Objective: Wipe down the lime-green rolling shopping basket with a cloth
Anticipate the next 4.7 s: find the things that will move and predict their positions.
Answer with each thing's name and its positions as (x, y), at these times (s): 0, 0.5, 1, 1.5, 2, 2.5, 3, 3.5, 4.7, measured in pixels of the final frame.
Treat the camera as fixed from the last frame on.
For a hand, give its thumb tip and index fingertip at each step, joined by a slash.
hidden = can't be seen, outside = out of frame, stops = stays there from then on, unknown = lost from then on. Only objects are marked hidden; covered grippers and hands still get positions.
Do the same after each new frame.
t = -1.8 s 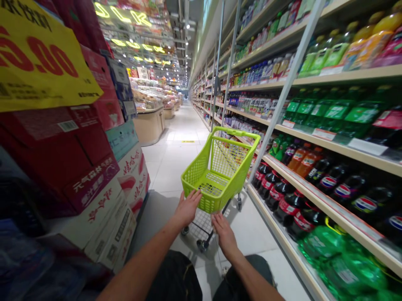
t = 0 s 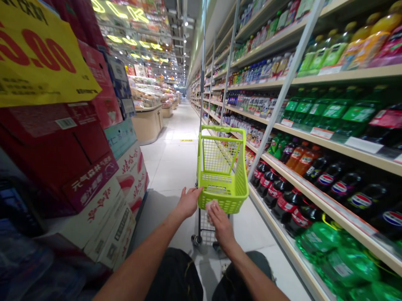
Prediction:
small whitish cloth: (212, 205) (230, 202) (246, 196) (241, 189) (238, 202) (226, 198) (221, 195) (220, 191) (228, 195)
left hand: (193, 200)/(204, 188) (203, 203)/(213, 193) (203, 205)/(208, 193) (204, 207)/(208, 193) (207, 210)/(212, 196) (205, 210)/(211, 196) (201, 210)/(212, 196) (222, 206)/(225, 188) (225, 202)/(231, 195)
right hand: (215, 218)/(209, 208) (231, 216)/(227, 205) (247, 205)/(244, 192) (244, 193)/(243, 184) (242, 204)/(238, 194) (236, 203)/(228, 194) (230, 204)/(221, 194) (222, 211)/(220, 190) (247, 210)/(241, 193)

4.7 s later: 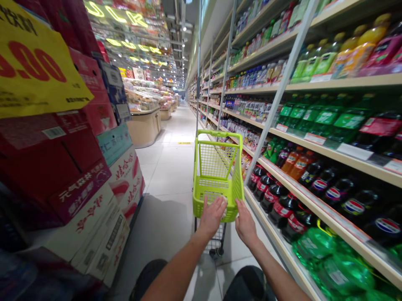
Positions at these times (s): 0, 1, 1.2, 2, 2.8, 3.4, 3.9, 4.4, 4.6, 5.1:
small whitish cloth: (222, 202) (232, 206) (211, 200) (227, 205) (231, 196) (233, 201) (231, 202) (221, 201) (229, 201) (249, 200)
left hand: (219, 210)/(225, 203) (230, 214)/(235, 207) (207, 205)/(213, 200) (222, 212)/(229, 205) (204, 214)/(209, 192) (199, 213)/(207, 199) (203, 215)/(210, 200) (202, 212)/(209, 199) (201, 207)/(206, 200) (223, 224)/(229, 210)
right hand: (241, 218)/(236, 200) (243, 217)/(239, 198) (246, 217)/(242, 198) (237, 217)/(233, 200) (227, 203)/(231, 191) (237, 213)/(228, 202) (235, 213)/(227, 201) (235, 214)/(225, 201) (236, 213)/(227, 200) (257, 209)/(248, 197)

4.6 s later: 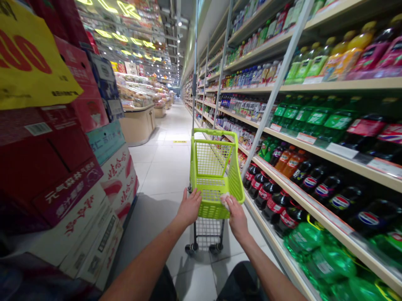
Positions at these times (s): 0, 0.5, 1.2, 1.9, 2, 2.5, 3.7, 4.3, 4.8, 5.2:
lime-green rolling shopping basket: (215, 176) (213, 177) (205, 181) (201, 183) (200, 183) (199, 184) (194, 188) (198, 188) (199, 183) (198, 183)
small whitish cloth: (225, 199) (244, 198) (243, 199) (210, 186) (213, 184) (167, 173) (146, 161) (196, 180) (225, 185) (247, 190)
left hand: (197, 206)/(202, 199) (219, 223)/(225, 208) (191, 195)/(198, 178) (192, 202)/(199, 185) (184, 199)/(191, 182) (150, 184)/(155, 169) (143, 188)/(153, 170) (160, 187)/(166, 170) (180, 190)/(187, 179) (191, 198)/(200, 185)
right hand: (232, 211)/(223, 199) (251, 206)/(243, 195) (247, 210)/(241, 196) (219, 194)/(212, 183) (220, 193)/(214, 183) (171, 184)/(163, 172) (158, 168)/(143, 163) (198, 186)/(189, 177) (225, 196)/(217, 184) (247, 199)/(240, 188)

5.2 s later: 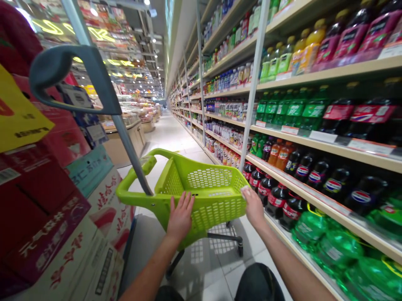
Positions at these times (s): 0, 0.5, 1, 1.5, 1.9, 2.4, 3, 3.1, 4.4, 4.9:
small whitish cloth: (244, 191) (247, 191) (248, 196) (239, 200) (230, 201) (220, 215) (208, 198) (203, 200) (152, 213) (173, 219)
left hand: (188, 213)/(195, 197) (186, 213)/(194, 196) (186, 213)/(194, 196) (185, 214)/(194, 196) (186, 214)/(193, 196) (186, 216)/(193, 197) (172, 219)/(180, 199) (172, 219)/(179, 200) (131, 222)/(140, 197) (136, 222)/(140, 197)
right hand: (246, 201)/(237, 190) (245, 199)/(238, 188) (252, 210)/(245, 198) (247, 214)/(238, 203) (238, 215)/(229, 204) (229, 220)/(217, 210) (215, 214)/(206, 204) (213, 215)/(203, 206) (159, 225)/(144, 221) (182, 223)/(169, 218)

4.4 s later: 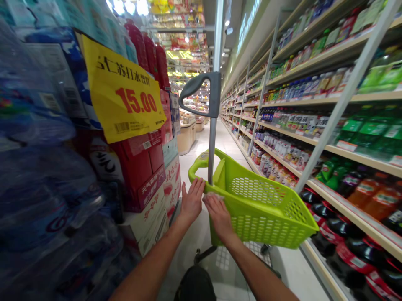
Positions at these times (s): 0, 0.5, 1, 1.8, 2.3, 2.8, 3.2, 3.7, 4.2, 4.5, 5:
lime-green rolling shopping basket: (246, 203) (246, 200) (250, 201) (246, 194) (248, 194) (249, 196) (248, 196) (247, 196) stops
small whitish cloth: (210, 198) (223, 211) (250, 196) (250, 230) (259, 227) (267, 230) (276, 231) (281, 239) (297, 228) (298, 248) (297, 244)
left hand: (196, 198)/(205, 181) (199, 199)/(205, 182) (226, 208)/(232, 194) (233, 206)/(235, 193) (252, 226)/(253, 213) (272, 241)/(272, 238) (248, 216)/(252, 204) (247, 219)/(252, 204) (252, 222)/(257, 208) stops
right hand: (213, 211)/(203, 202) (230, 219)/(220, 209) (254, 211)/(247, 197) (262, 237)/(250, 224) (267, 238)/(259, 225) (276, 240)/(272, 222) (285, 243)/(272, 229) (292, 246)/(277, 230) (306, 246)/(293, 229) (310, 255)/(297, 239) (310, 251)/(297, 234)

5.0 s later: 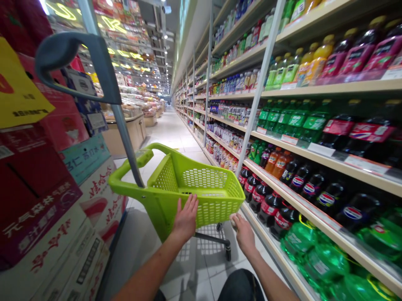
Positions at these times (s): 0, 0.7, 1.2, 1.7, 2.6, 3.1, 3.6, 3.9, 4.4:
lime-green rolling shopping basket: (187, 190) (186, 193) (185, 196) (185, 197) (182, 201) (181, 206) (183, 198) (182, 197) (187, 193)
small whitish cloth: (234, 219) (200, 202) (184, 219) (163, 217) (125, 172) (117, 147) (126, 156) (158, 187) (175, 190)
left hand: (193, 217)/(199, 201) (166, 228)/(174, 208) (150, 232)/(159, 211) (133, 234)/(139, 211) (118, 203)/(125, 181) (116, 206)/(125, 182) (117, 205)/(125, 183) (135, 206)/(143, 185) (163, 207)/(168, 190)
right hand: (242, 221)/(233, 211) (208, 218)/(197, 208) (193, 222)/(180, 215) (169, 219)/(158, 213) (128, 183)/(119, 178) (122, 163)/(108, 158) (136, 180)/(123, 174) (166, 197)/(156, 188) (179, 203)/(170, 191)

